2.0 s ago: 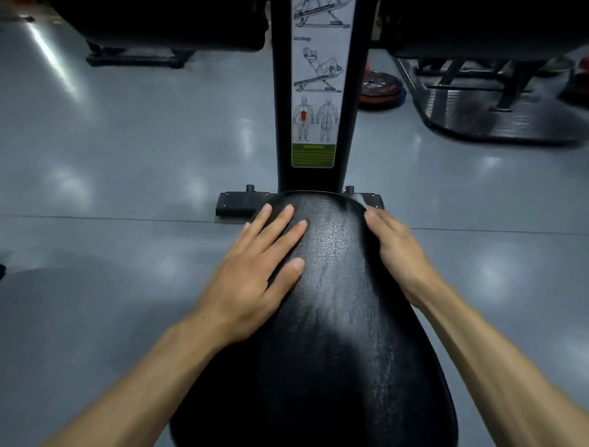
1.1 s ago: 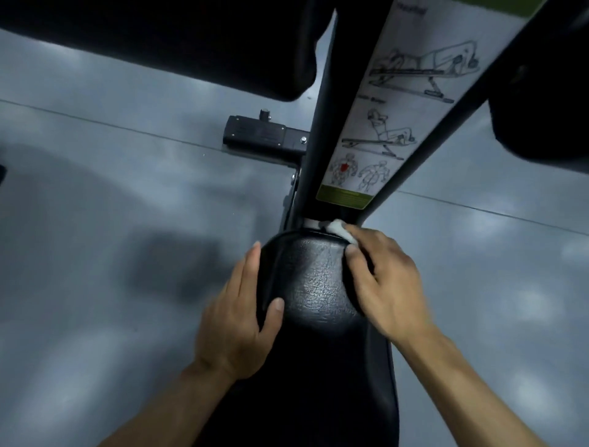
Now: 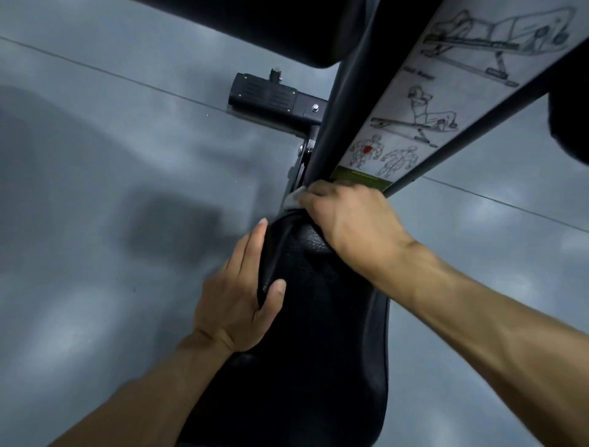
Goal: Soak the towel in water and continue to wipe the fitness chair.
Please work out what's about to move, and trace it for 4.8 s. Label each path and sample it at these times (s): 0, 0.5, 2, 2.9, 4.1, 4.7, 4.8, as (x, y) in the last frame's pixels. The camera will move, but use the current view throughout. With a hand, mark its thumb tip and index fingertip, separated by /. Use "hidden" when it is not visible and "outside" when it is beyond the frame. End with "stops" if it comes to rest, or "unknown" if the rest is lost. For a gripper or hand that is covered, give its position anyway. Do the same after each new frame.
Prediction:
small light gray towel: (294, 198) (345, 206) (437, 164) (311, 249) (298, 157) (349, 127) (361, 125)
left hand: (282, 274)/(262, 220) (280, 274)/(261, 219) (284, 280)/(267, 224) (278, 280)/(263, 222) (294, 153)/(295, 171) (340, 91)/(331, 108) (343, 86)/(339, 106)
right hand: (313, 202)/(295, 195) (371, 227)/(348, 210) (448, 160)/(458, 146) (323, 245)/(319, 238) (309, 248)/(299, 286) stops

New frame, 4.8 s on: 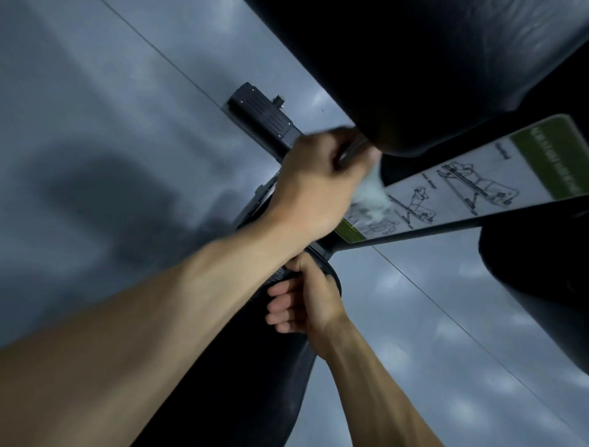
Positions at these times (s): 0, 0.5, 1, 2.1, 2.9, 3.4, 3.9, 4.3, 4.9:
small light gray towel: (371, 194) (319, 197) (273, 185) hidden (243, 228) (304, 355) (334, 268) (332, 265) (227, 307)
left hand: (368, 161)/(363, 174) (317, 180)/(314, 199) (271, 178)/(270, 178) (316, 173)/(323, 181) (231, 241)/(241, 239) (306, 353)/(320, 329) (213, 271)/(220, 244) (206, 267)/(220, 244) (205, 267)/(219, 246)
right hand: (286, 267)/(269, 298) (283, 266)/(267, 300) (285, 267)/(267, 298) (285, 269)/(269, 301) (298, 286)/(271, 300) (317, 350)/(307, 346) (337, 270)/(340, 275) (331, 271)/(339, 269) (227, 326)/(223, 307)

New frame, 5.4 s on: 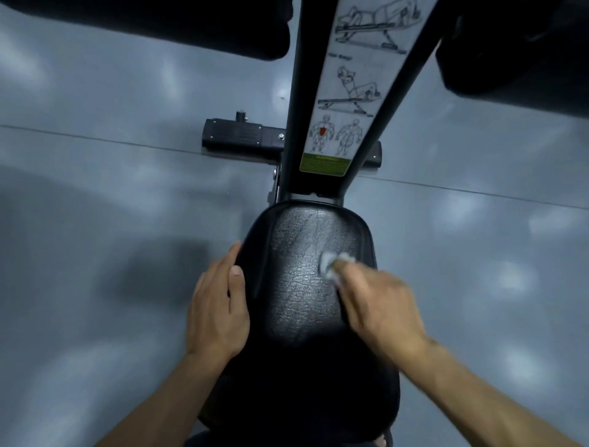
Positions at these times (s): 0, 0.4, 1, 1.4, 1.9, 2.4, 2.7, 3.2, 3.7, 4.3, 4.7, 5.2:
small light gray towel: (333, 264) (311, 271) (293, 245) (264, 289) (241, 245) hidden hidden hidden (178, 323) (180, 338) (199, 320) (223, 298)
left hand: (233, 267)/(237, 243) (237, 268)/(238, 239) (248, 281)/(243, 244) (242, 332)/(241, 276) (221, 369)/(219, 320) (168, 345)/(183, 317) (158, 334)/(181, 308) (153, 334)/(174, 304) (145, 343)/(171, 315) (166, 333)/(188, 307) (183, 309)/(202, 288) (205, 313)/(220, 277)
right hand: (336, 280)/(332, 269) (316, 294)/(316, 281) (296, 254)/(303, 253) (277, 311)/(272, 294) (253, 266)/(247, 240) (208, 265)/(238, 254) (176, 330)/(216, 314) (164, 356)/(198, 340) (159, 357)/(201, 336) (174, 385)/(200, 359) (193, 312)/(218, 292) (238, 333)/(227, 292)

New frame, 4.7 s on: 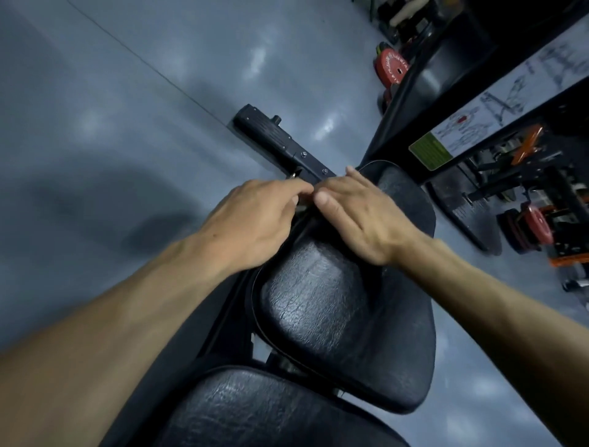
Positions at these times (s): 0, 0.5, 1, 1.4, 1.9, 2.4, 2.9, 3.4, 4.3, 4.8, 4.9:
small light gray towel: (321, 206) (348, 199) (418, 284) (462, 291) (466, 285) (450, 322) (469, 347) (433, 234) (387, 204) (302, 305) (311, 330)
left hand: (292, 195)/(313, 187) (326, 204)/(337, 185) (371, 269)/(377, 241) (384, 281)/(387, 242) (393, 282)/(401, 247) (393, 276)/(401, 244) (390, 273)/(399, 244) (355, 301)/(366, 262) (191, 304)/(235, 255) (180, 337)/(236, 280) (177, 350)/(233, 294)
right hand: (316, 196)/(308, 206) (358, 234)/(339, 201) (391, 335)/(406, 290) (449, 326)/(445, 284) (456, 322)/(446, 278) (462, 349)/(436, 306) (441, 381)/(454, 337) (416, 260)/(425, 225) (363, 239)/(374, 195) (299, 357)/(299, 307) (334, 369)/(319, 330)

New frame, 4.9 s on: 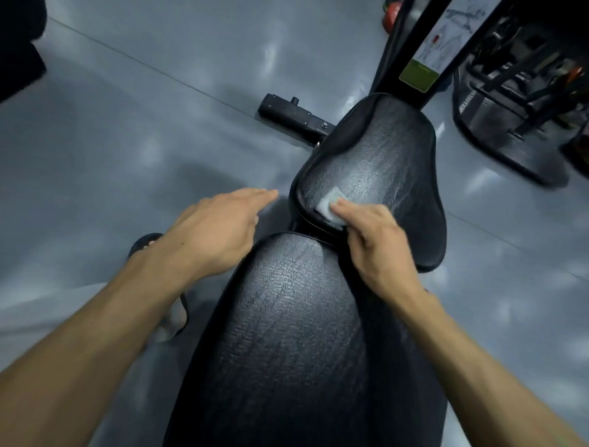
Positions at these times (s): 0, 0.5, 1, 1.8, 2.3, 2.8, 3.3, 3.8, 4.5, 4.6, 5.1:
small light gray towel: (331, 206) (384, 306) (357, 301) (311, 292) (332, 296) (374, 329) (435, 338) (438, 323) hidden hidden hidden
left hand: (251, 212)/(276, 183) (247, 249)/(268, 222) (224, 252)/(235, 249) (261, 251)/(289, 232) (314, 269)/(333, 266) (351, 279)/(370, 278) (423, 371)/(424, 326) (437, 330)/(445, 301) (472, 388)/(433, 366) (481, 351)/(438, 335) (454, 424)/(431, 407)
right hand: (352, 229)/(336, 203) (384, 318)/(387, 294) (246, 265)/(257, 227) (312, 322)/(319, 278) (339, 326)/(347, 283) (380, 365)/(389, 319) (498, 356)/(480, 325) (576, 363)/(521, 344) outside/(543, 375) outside/(545, 383) (571, 385)/(520, 378)

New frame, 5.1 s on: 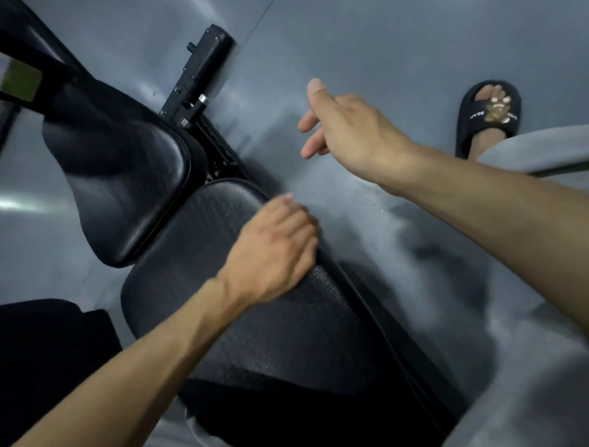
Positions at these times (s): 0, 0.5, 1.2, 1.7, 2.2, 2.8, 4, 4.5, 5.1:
small light gray towel: hidden hidden (240, 219) (284, 242) (184, 255) (186, 320) (123, 340) (135, 328) hidden
left hand: (311, 234)/(308, 233) (302, 228)/(303, 220) (243, 244)/(235, 204) (290, 283)/(287, 238) (197, 276)/(176, 244) (200, 346)/(179, 313) (112, 386)/(106, 353) (136, 374)/(137, 349) (135, 383)/(137, 358)
right hand: (313, 77)/(300, 132) (294, 109)/(288, 155) (272, 141)/(277, 172) (255, 144)/(270, 161) (215, 223)/(211, 204) (227, 255)/(211, 221) (148, 359)/(125, 338) (117, 336)/(146, 317) (195, 427)/(205, 409)

